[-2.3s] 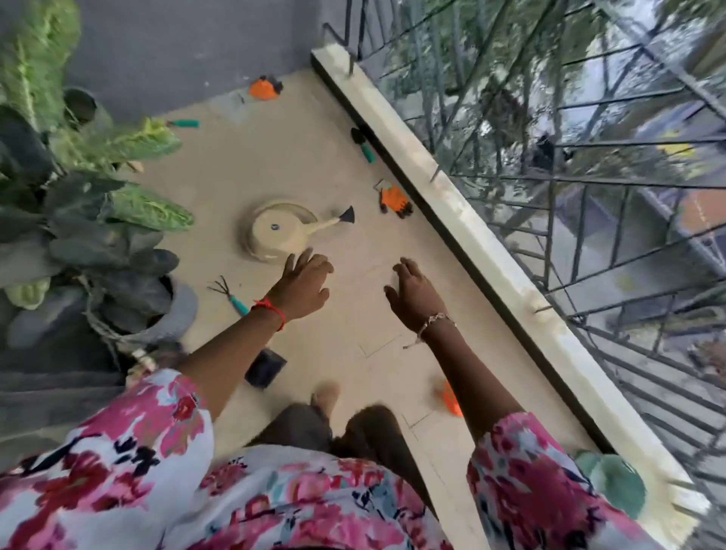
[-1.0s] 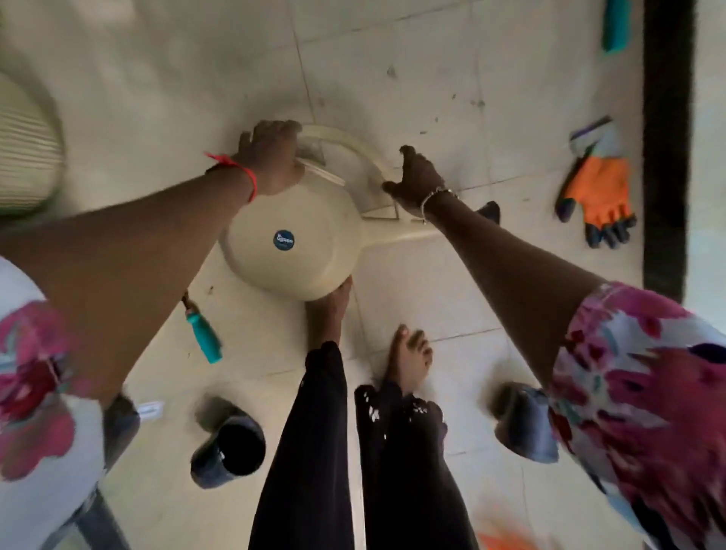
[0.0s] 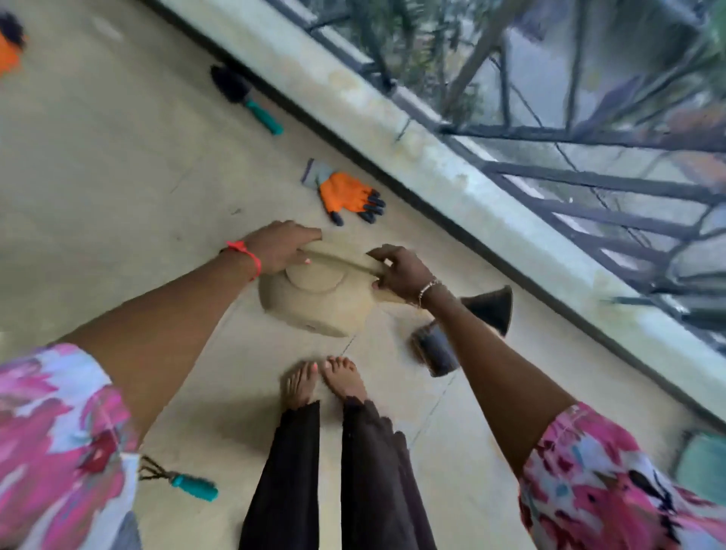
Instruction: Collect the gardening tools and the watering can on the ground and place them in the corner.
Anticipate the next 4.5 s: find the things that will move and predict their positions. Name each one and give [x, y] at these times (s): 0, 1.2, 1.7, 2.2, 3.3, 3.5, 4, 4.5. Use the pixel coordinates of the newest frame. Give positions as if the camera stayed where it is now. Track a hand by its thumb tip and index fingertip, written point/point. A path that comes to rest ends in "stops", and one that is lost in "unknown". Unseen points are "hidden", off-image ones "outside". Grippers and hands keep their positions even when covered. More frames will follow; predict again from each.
beige watering can: [321, 286] outside outside outside outside outside [719, 457] [719, 457]
left hand: [311, 258]/[321, 235] outside outside outside outside outside/[723, 446] [698, 467]/[690, 454] [597, 445]/[569, 419]
right hand: [379, 284]/[369, 260] outside outside outside outside outside outside [603, 447]/[600, 428]

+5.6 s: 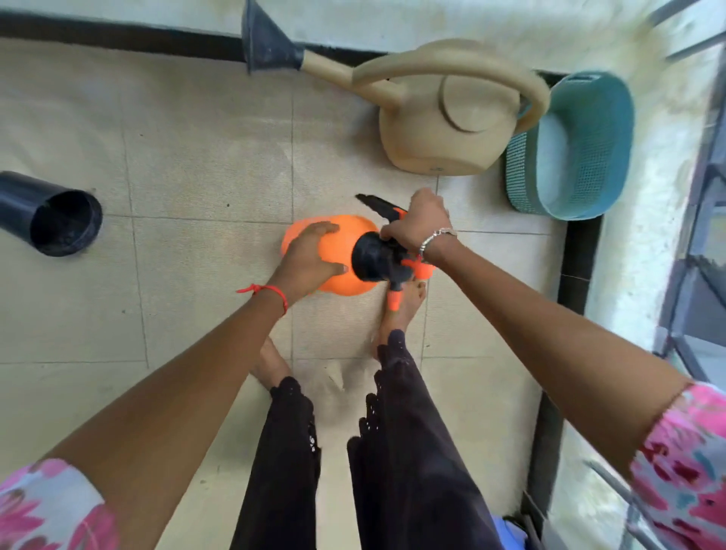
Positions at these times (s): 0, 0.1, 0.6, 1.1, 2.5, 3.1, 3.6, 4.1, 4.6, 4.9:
orange spray bottle: [344, 254] [354, 235] [435, 218] [454, 207] hidden hidden hidden hidden hidden hidden
left hand: [341, 268]/[335, 226] [355, 269]/[361, 225] [427, 219]/[432, 206] [456, 187]/[461, 182] unknown
right hand: [386, 228]/[408, 212] [394, 227]/[418, 225] [488, 206]/[496, 212] [515, 187]/[529, 187] unknown

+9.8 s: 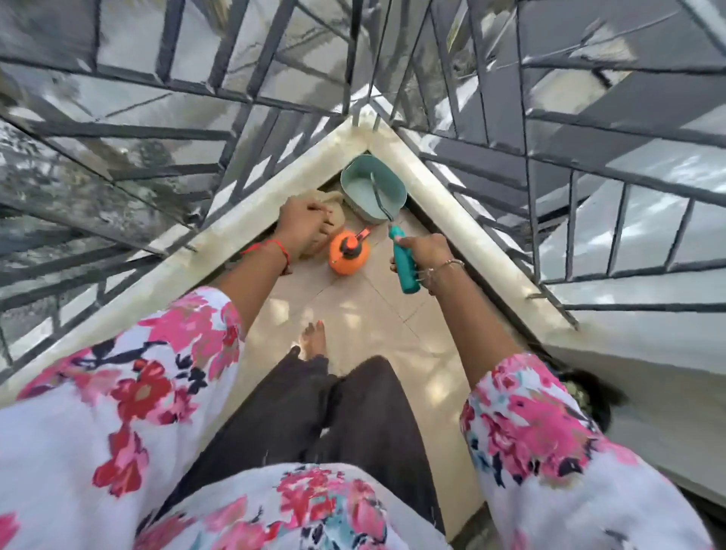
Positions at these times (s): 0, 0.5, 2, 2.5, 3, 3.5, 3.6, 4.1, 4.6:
teal-handled weeder: [396, 235] [400, 192] [377, 198] [377, 198] hidden hidden hidden hidden hidden
left hand: [319, 218]/[329, 217] [352, 174]/[356, 173] [306, 235]/[310, 229] [229, 362]/[228, 355] [228, 452]/[227, 443] [193, 494]/[193, 484] [179, 489]/[179, 480] [92, 544]/[92, 537] outside
right hand: [393, 242]/[398, 248] [401, 197]/[403, 195] [312, 220]/[314, 225] [240, 331]/[243, 335] [222, 414]/[229, 412] [169, 457]/[179, 455] [159, 454]/[170, 452] [91, 501]/[105, 495] outside

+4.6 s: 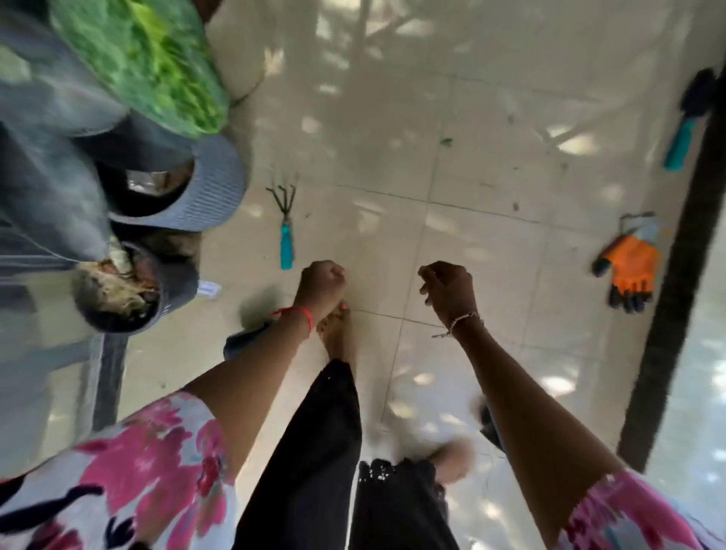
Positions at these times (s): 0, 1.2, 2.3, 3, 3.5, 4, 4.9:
teal-handled three-prong hand rake: [286, 227] [317, 220] [687, 11] [631, 52] outside hidden hidden
teal-handled black trowel: [690, 117] [690, 117] [690, 117] [676, 110] outside hidden hidden
left hand: [338, 277]/[346, 277] [324, 233]/[325, 232] [687, 30]/[689, 29] [628, 69]/[630, 57] outside unknown
right hand: [423, 271]/[420, 282] [377, 215]/[376, 223] [713, 106]/[716, 113] [660, 135]/[663, 139] outside unknown

